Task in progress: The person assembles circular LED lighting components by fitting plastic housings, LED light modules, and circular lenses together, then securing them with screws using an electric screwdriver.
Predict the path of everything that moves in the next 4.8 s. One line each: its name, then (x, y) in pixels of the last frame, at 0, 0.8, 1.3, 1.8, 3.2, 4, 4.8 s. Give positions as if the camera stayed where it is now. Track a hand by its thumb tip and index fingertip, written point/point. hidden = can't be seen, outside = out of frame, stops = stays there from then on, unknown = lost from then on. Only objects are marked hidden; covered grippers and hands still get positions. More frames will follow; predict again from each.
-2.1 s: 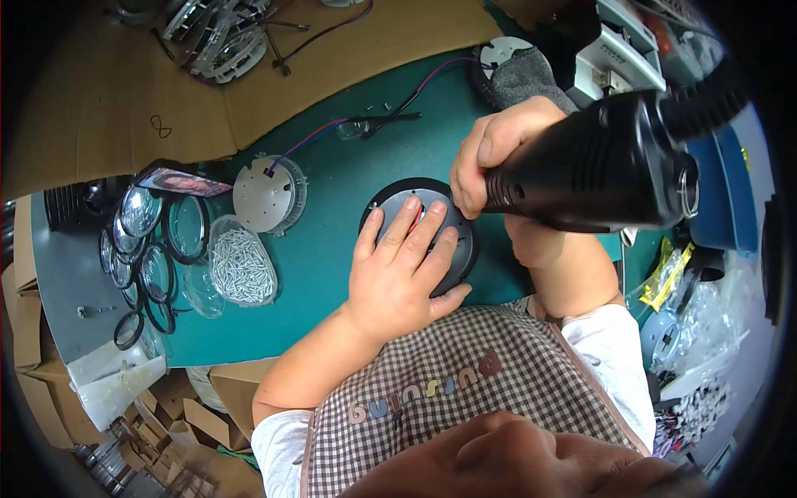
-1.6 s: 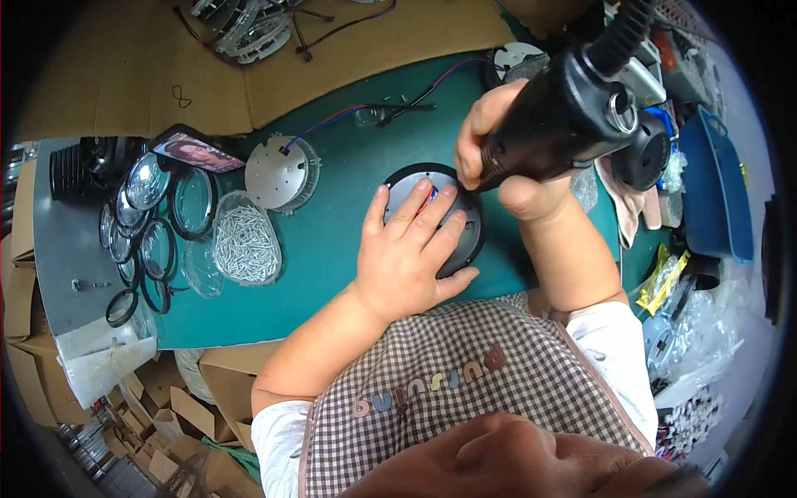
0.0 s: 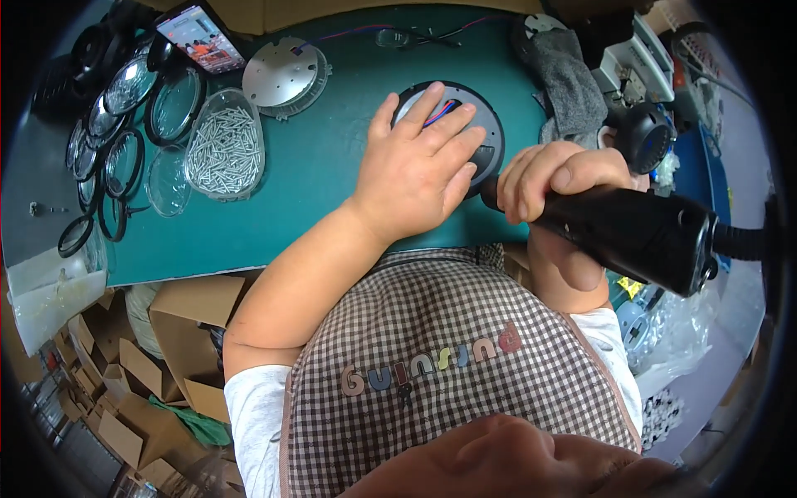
black electric screwdriver: (604, 228) (606, 221) (497, 169) (450, 156) (538, 88) (505, 85) (505, 85)
assembled round black lamp: (446, 139) (437, 146) (432, 148) (434, 155) (442, 144) (407, 177) (206, 354)
left hand: (466, 170)/(477, 135) (451, 144)/(463, 127) (453, 126)/(463, 120) (459, 127)/(476, 113) (404, 135)/(383, 121) (412, 227)/(351, 121) (201, 353)/(212, 370)
right hand: (582, 310)/(565, 168) (635, 341)/(627, 185) (527, 317)/(447, 111) (439, 283)/(390, 115) (515, 78)/(540, 54) (426, 230)/(486, 156) (386, 195)/(371, 133)

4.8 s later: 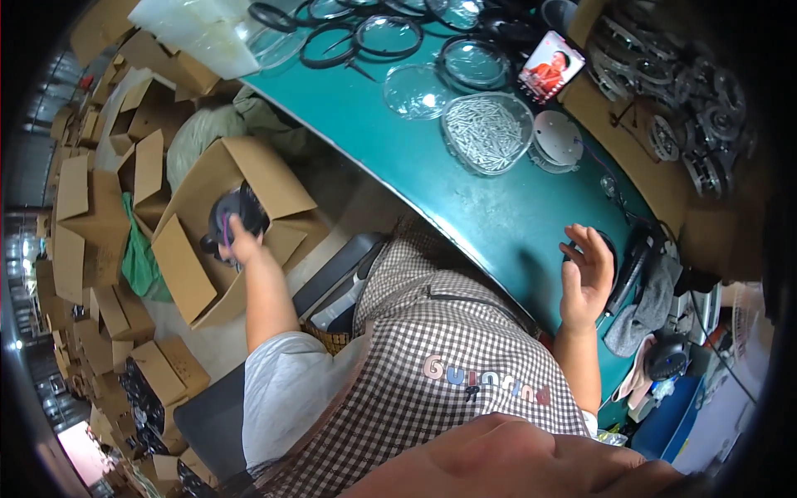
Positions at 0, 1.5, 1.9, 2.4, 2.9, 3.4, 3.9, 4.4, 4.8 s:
clear lens with black rim: (456, 9) (438, 3) (520, 92) (555, 236) (564, 258) (593, 231) (577, 235) (623, 218) (611, 218)
left hand: (234, 215)/(220, 236) outside (494, 62)/(484, 64) (540, 217)/(532, 215) (562, 222)/(561, 211) (585, 226)/(580, 200) (573, 210)/(567, 210) (595, 175)/(594, 151) (607, 95)/(603, 89)
right hand: (564, 264)/(586, 228) (541, 259)/(546, 245) (556, 230)/(572, 202) (584, 258)/(589, 261) (591, 272)/(603, 247) (606, 261)/(609, 248) (603, 258)/(607, 232) (633, 240)/(638, 226) (627, 241)/(633, 227)

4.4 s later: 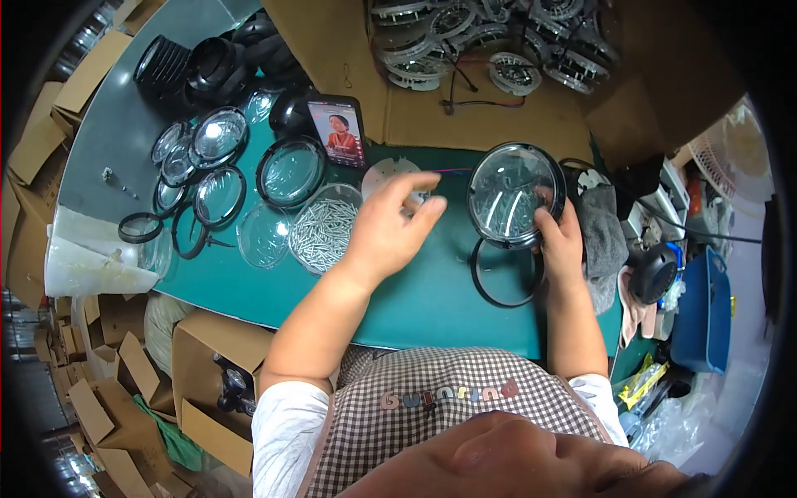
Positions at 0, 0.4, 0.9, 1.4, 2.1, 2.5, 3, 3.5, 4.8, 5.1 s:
clear lens with black rim: (516, 194) (505, 205) (518, 201) (519, 232) (486, 260) (517, 293) (391, 407) (412, 387) (475, 272) (481, 281)
round LED module with wires: (415, 70) (418, 54) (472, 23) (472, 261) (462, 301) (363, 311) (389, 330) (402, 332) (402, 320) (454, 329)
left hand: (438, 206)/(427, 176) (426, 84)/(421, 80) outside (396, 205)/(423, 191) (478, 321)/(454, 238) (279, 287)/(380, 223) (320, 296)/(411, 240) (327, 307)/(420, 240) (364, 353)/(373, 230) (476, 354)/(436, 246)
right hand: (536, 213)/(534, 193) (530, 219)/(530, 198) (541, 219)/(539, 196) (524, 247)/(523, 227) (485, 280)/(491, 254) (548, 290)/(542, 287) (417, 388)/(423, 381) (442, 368)/(459, 357) (504, 296)/(500, 251) (495, 293)/(490, 257)

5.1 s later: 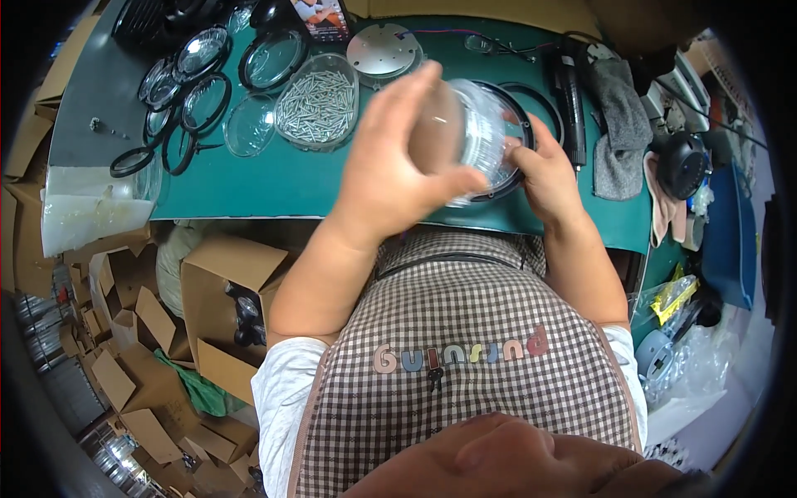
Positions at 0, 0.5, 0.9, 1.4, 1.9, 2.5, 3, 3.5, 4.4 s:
clear lens with black rim: (491, 139) (485, 154) (478, 161) (473, 162) (476, 162) (482, 167) (467, 110) (473, 115) (428, 110)
round LED module with wires: (453, 137) (464, 154) (470, 161) (467, 158) (472, 162) (481, 185) (469, 123) (473, 131) (425, 111)
black plastic ring: (523, 122) (523, 122) (523, 122) (523, 122) (523, 122) (523, 122) (523, 122) (523, 122) (499, 140)
left hand: (490, 194)/(426, 73) (465, 218)/(470, 117) (466, 209)/(479, 127) (474, 203)/(470, 121) (476, 206)/(465, 116) (437, 152)/(435, 136) (409, 104)/(410, 95) (427, 133)/(426, 125) (392, 128)/(399, 129)
right hand: (508, 151)/(499, 115) (506, 139)/(496, 116) (523, 127)/(493, 118) (515, 121)/(481, 127) (515, 138)/(489, 122) (528, 160)/(513, 127) (506, 157)/(498, 122) (502, 158)/(510, 114) (505, 192)/(503, 176)

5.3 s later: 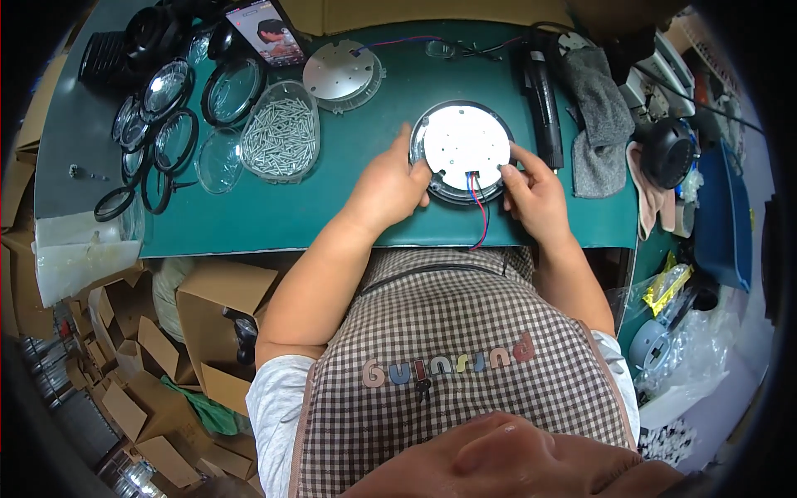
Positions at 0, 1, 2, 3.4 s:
round black plastic housing: (225, 41) (225, 41) (177, 75) (434, 176)
left hand: (423, 166)/(401, 134) (213, 152)/(216, 144) (114, 110)/(139, 85) (369, 156)/(391, 154)
right hand: (499, 171)/(503, 143) (482, 217)/(488, 207) (545, 134)/(524, 133) (471, 168)/(459, 146)

